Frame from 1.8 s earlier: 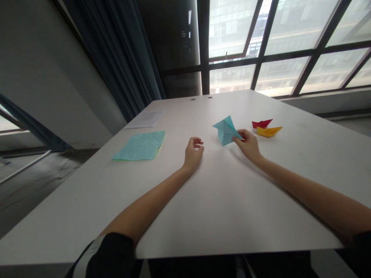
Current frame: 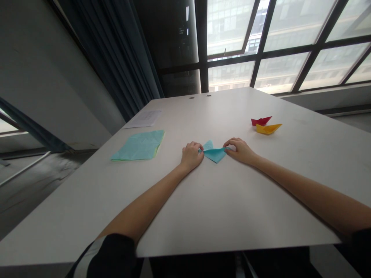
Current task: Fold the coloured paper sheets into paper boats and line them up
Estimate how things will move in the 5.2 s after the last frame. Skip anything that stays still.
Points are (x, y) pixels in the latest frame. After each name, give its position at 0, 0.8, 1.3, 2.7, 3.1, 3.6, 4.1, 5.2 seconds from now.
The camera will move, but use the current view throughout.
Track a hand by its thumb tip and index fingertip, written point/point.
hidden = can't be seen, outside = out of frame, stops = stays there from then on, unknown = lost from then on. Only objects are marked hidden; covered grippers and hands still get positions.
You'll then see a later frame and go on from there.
light blue folded paper boat: (214, 152) (213, 152) (210, 152) (214, 156) (214, 156) (213, 153) (213, 144) (213, 148)
left hand: (202, 152)/(203, 151) (212, 156)/(214, 155) (205, 151)/(202, 147) (204, 156)/(211, 156) (210, 156)/(209, 155) (206, 151)/(204, 152) (216, 151)/(210, 148) (212, 147)/(209, 143)
right hand: (227, 150)/(224, 148) (221, 154)/(216, 152) (219, 157)/(213, 154) (223, 155)/(214, 156) (223, 160)/(216, 163) (220, 163)/(216, 161) (220, 150)/(216, 147) (218, 153)/(213, 145)

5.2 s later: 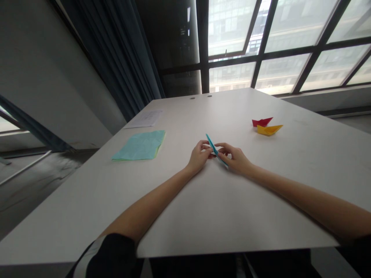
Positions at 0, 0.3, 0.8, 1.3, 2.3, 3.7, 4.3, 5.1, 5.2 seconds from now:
light blue folded paper boat: (214, 150) (212, 151) (213, 151) (220, 153) (216, 158) stops
left hand: (213, 148)/(210, 145) (211, 151)/(206, 143) (210, 153)/(208, 145) (212, 155)/(211, 144) (207, 158)/(216, 153) (219, 166)/(215, 149) (216, 165)/(217, 158) (209, 155)/(216, 150) (209, 155)/(216, 154)
right hand: (219, 155)/(214, 147) (219, 158)/(213, 147) (220, 156)/(214, 146) (224, 150)/(218, 144) (223, 155)/(217, 153) (223, 163)/(218, 155) (224, 163)/(219, 156) (224, 152)/(220, 150) (224, 152)/(219, 148)

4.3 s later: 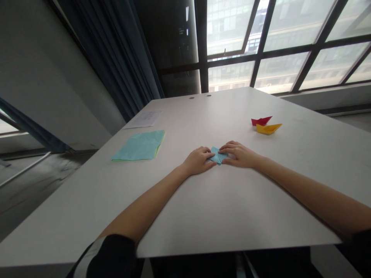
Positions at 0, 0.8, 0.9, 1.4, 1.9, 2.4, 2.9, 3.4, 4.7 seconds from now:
light blue folded paper boat: (217, 156) (217, 156) (217, 156) (218, 157) (217, 156) (216, 156) (215, 146) (216, 153) (217, 159)
left hand: (216, 164)/(216, 157) (209, 153)/(215, 149) (209, 154)/(216, 152) (213, 158)/(220, 157) (205, 159)/(211, 159) (205, 157)/(212, 153) (207, 147)/(207, 147) (210, 155)/(211, 153) (215, 162)/(217, 157)
right hand: (223, 162)/(218, 154) (223, 151)/(219, 149) (223, 150)/(219, 146) (221, 152)/(217, 152) (225, 153)/(219, 151) (226, 153)/(219, 151) (226, 149)/(221, 146) (225, 153)/(224, 152) (224, 159)/(221, 158)

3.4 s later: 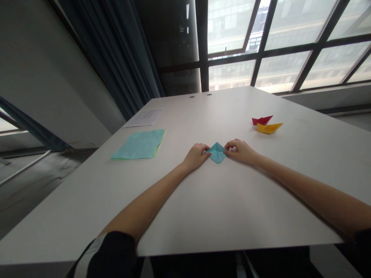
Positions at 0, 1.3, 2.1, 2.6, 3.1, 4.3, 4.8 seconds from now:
left hand: (211, 154)/(211, 152) (216, 161)/(217, 156) (218, 161)/(218, 161) (218, 161)/(208, 159) (218, 161)/(209, 157) (214, 149)/(211, 143) (215, 148)/(218, 146)
right hand: (225, 152)/(225, 151) (225, 158)/(221, 156) (226, 159)/(219, 160) (221, 156)/(223, 154) (221, 156)/(221, 154) (221, 149)/(220, 144) (223, 148)/(220, 144)

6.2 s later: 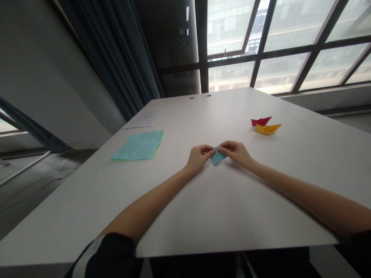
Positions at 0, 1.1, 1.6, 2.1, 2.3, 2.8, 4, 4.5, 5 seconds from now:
light blue folded paper boat: (217, 156) (216, 150) (217, 154) (214, 154) (212, 153) (214, 157) (216, 148) (215, 148) (213, 150)
left hand: (216, 151)/(215, 151) (220, 157)/(217, 153) (218, 152)/(218, 152) (214, 146)/(213, 146) (211, 145)/(211, 144) (216, 149)/(216, 150) (213, 146)/(215, 144) stops

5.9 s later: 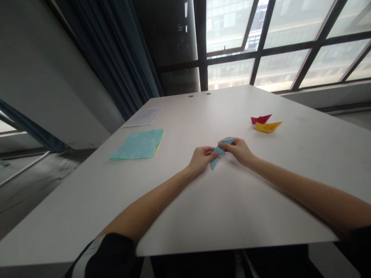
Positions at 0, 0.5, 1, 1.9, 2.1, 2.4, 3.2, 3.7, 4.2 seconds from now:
left hand: (222, 154)/(221, 151) (220, 154)/(218, 151) (221, 153)/(219, 153) (218, 149)/(214, 147) (214, 146)/(210, 140) (211, 153)/(215, 152) (215, 157)/(215, 152) (217, 158)/(216, 151) (221, 161)/(212, 142)
right hand: (220, 144)/(220, 146) (222, 142)/(220, 141) (223, 140)/(222, 142) (219, 146)/(222, 143) (222, 148)/(221, 146) (224, 152)/(220, 149) (223, 155)/(219, 154) (221, 156)/(217, 152) (227, 146)/(225, 147)

